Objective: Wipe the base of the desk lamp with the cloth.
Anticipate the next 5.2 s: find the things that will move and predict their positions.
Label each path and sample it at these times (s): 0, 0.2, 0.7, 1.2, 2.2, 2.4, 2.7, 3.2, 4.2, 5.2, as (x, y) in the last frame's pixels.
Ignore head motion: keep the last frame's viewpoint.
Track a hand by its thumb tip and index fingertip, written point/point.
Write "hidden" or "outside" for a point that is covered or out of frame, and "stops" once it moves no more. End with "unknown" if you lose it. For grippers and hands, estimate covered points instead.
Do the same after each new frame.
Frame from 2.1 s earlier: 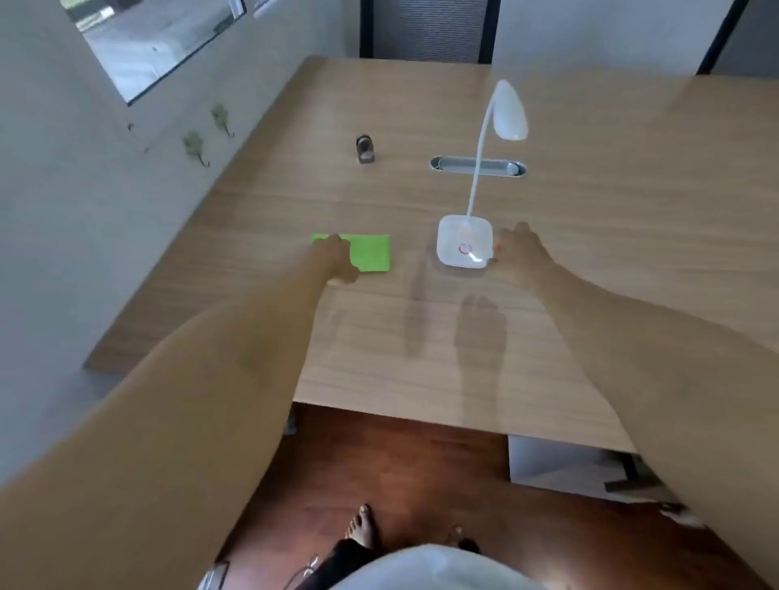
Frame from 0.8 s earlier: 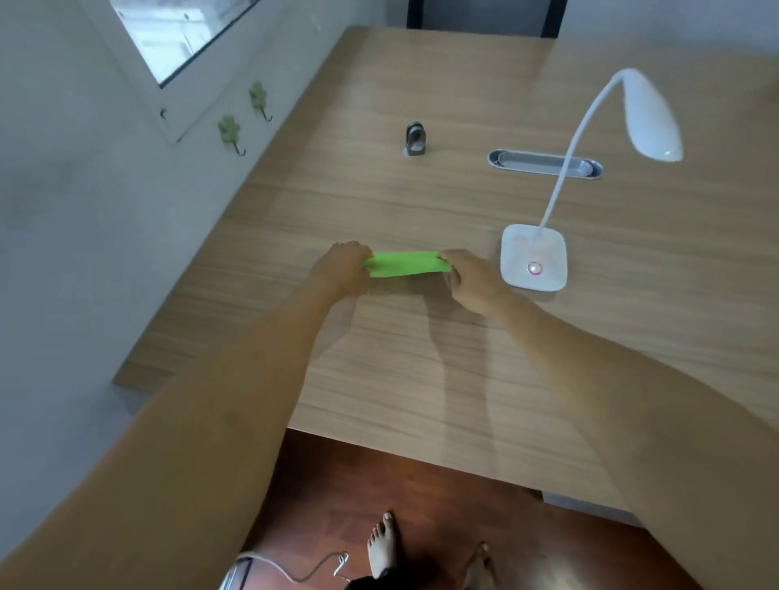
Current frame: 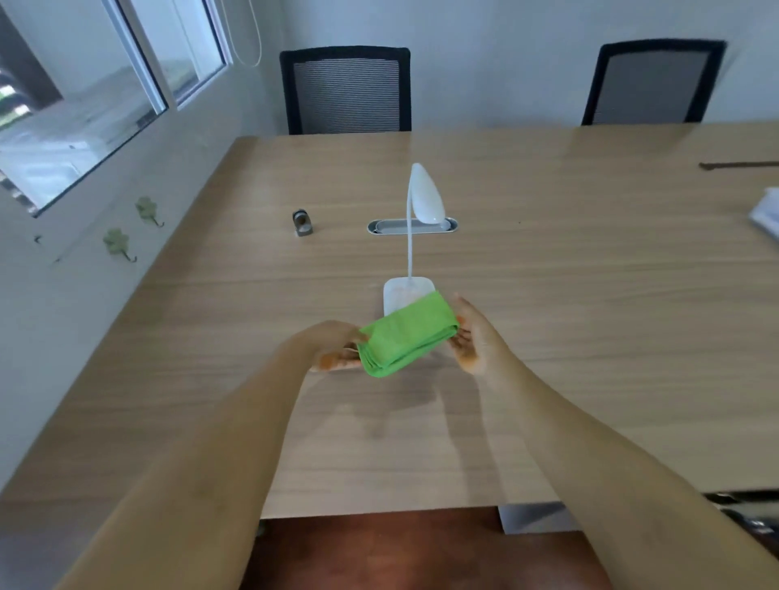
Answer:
green cloth: (408, 332) (440, 328) (467, 287) (421, 302) (432, 308) (425, 293) (438, 332) (429, 298) (416, 297) (443, 326)
left hand: (369, 342)/(374, 340) (405, 346)/(413, 343) (395, 324)/(371, 283) (402, 321)/(391, 289) (397, 321)/(388, 289) (398, 320)/(388, 288) (398, 319)/(388, 288) stops
right hand: (449, 296)/(444, 306) (462, 309)/(447, 309) (483, 306)/(470, 277) (443, 313)/(416, 289) (460, 310)/(429, 296) (446, 298)/(421, 282) (467, 328)/(436, 318) (453, 311)/(428, 293) (438, 298)/(412, 285) (467, 331)/(443, 310)

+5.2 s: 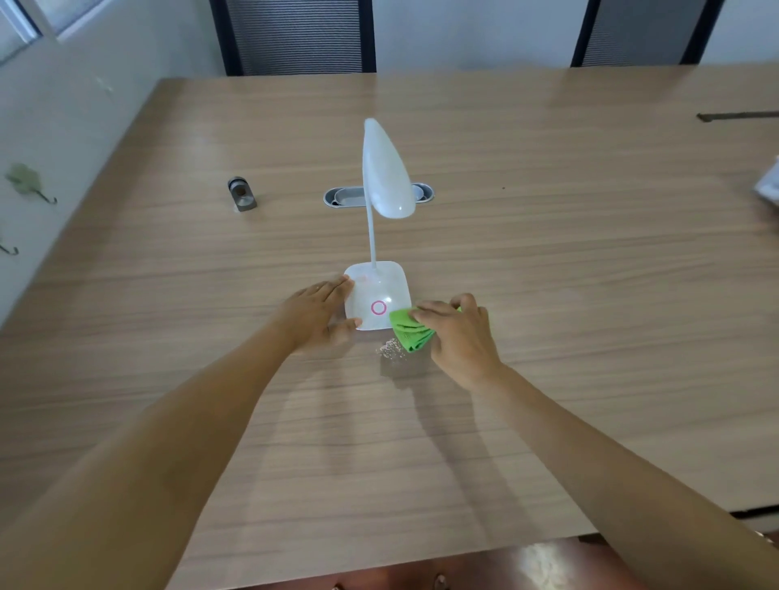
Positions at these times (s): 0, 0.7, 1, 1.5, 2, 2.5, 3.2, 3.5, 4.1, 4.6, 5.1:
green cloth: (413, 330) (403, 327) (407, 309) (424, 303) (411, 302) (408, 310) (416, 364) (410, 311) (413, 303) (420, 322) (433, 310)
white desk lamp: (377, 288) (376, 289) (372, 297) (388, 305) (389, 302) (389, 300) (397, 303) (393, 300) (390, 301) (397, 303) (397, 310)
left hand: (363, 319)/(345, 278) (334, 294)/(345, 271) (329, 309)/(335, 294) (372, 355)/(369, 337) (365, 326)/(355, 294) (367, 326)/(355, 292) (372, 329)/(359, 287) (365, 325)/(358, 286) (365, 326)/(359, 286) (370, 330)/(359, 293) (375, 341)/(371, 310)
right hand: (442, 334)/(412, 309) (430, 346)/(405, 316) (433, 322)/(409, 294) (452, 314)/(427, 283) (439, 317)/(410, 289) (438, 320)/(405, 297) (446, 368)/(410, 350) (436, 319)/(408, 294) (438, 319)/(411, 291) (442, 333)/(422, 307) (463, 323)/(435, 294)

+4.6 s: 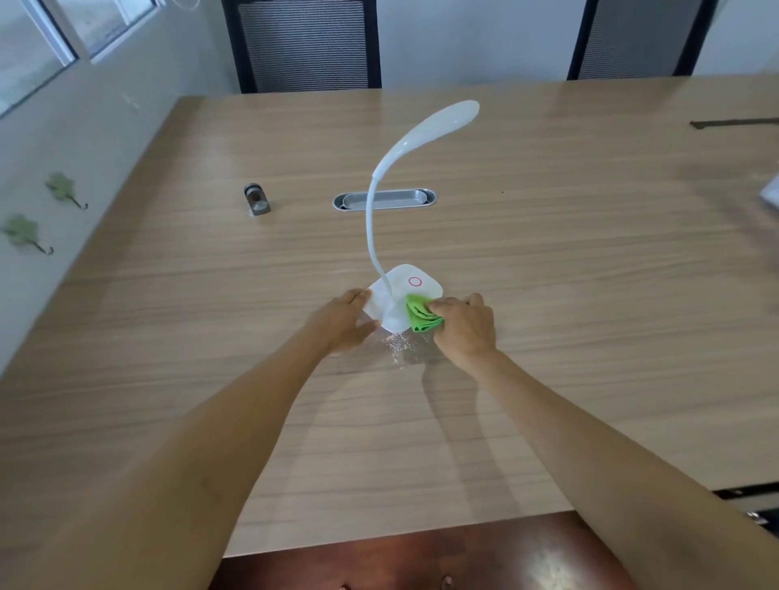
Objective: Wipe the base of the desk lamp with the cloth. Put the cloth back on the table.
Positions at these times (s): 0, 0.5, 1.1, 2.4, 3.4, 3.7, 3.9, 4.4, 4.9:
green cloth: (424, 314) (436, 302) (430, 345) (435, 308) (461, 332) (426, 347) (391, 351) (238, 368) (193, 388)
left hand: (377, 321)/(366, 288) (381, 331)/(378, 303) (387, 330)/(380, 286) (387, 327)/(377, 287) (378, 337)/(375, 299) (392, 354)/(385, 315) (355, 343)/(351, 334) (189, 375)/(189, 369) (132, 403)/(139, 404)
right hand: (444, 323)/(426, 300) (464, 314)/(437, 288) (460, 358)/(429, 334) (462, 314)/(441, 291) (475, 326)/(462, 311) (441, 341)/(423, 330) (400, 348)/(389, 330) (280, 367)/(272, 364) (224, 375)/(221, 368)

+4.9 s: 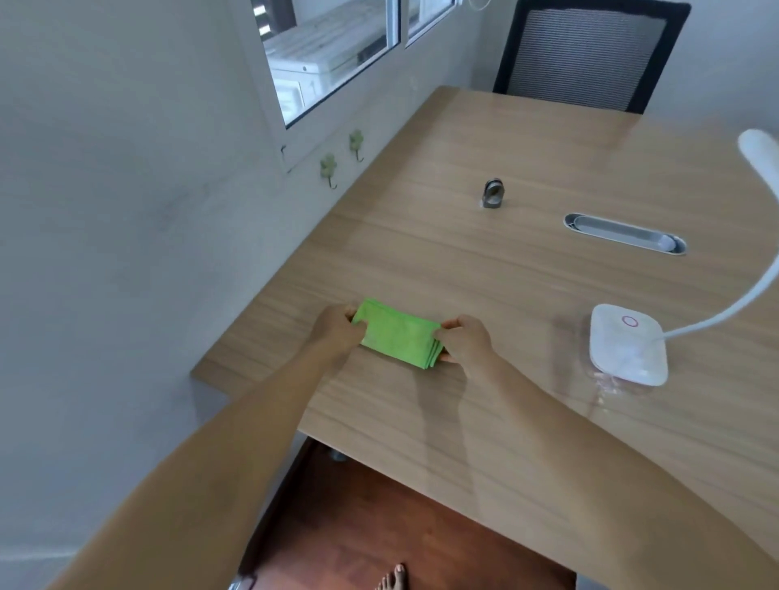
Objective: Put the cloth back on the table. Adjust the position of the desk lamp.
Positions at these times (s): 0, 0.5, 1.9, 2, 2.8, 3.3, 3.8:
green cloth: (399, 333) (382, 331) stops
white desk lamp: (629, 344) (629, 344) (604, 329) (603, 330) (621, 334) (613, 322) (617, 323)
left hand: (363, 324)/(363, 327) (450, 297)/(437, 275) (559, 343)/(560, 318) (561, 351)/(558, 325) (581, 343)/(572, 313) (597, 374)/(588, 343) (589, 367)/(581, 331)
right hand: (435, 335)/(440, 329) (531, 346)/(533, 337) (650, 349)/(654, 328) (651, 346)/(660, 325) (605, 372)/(615, 349) (633, 354)/(644, 334) (633, 364)/(651, 342)

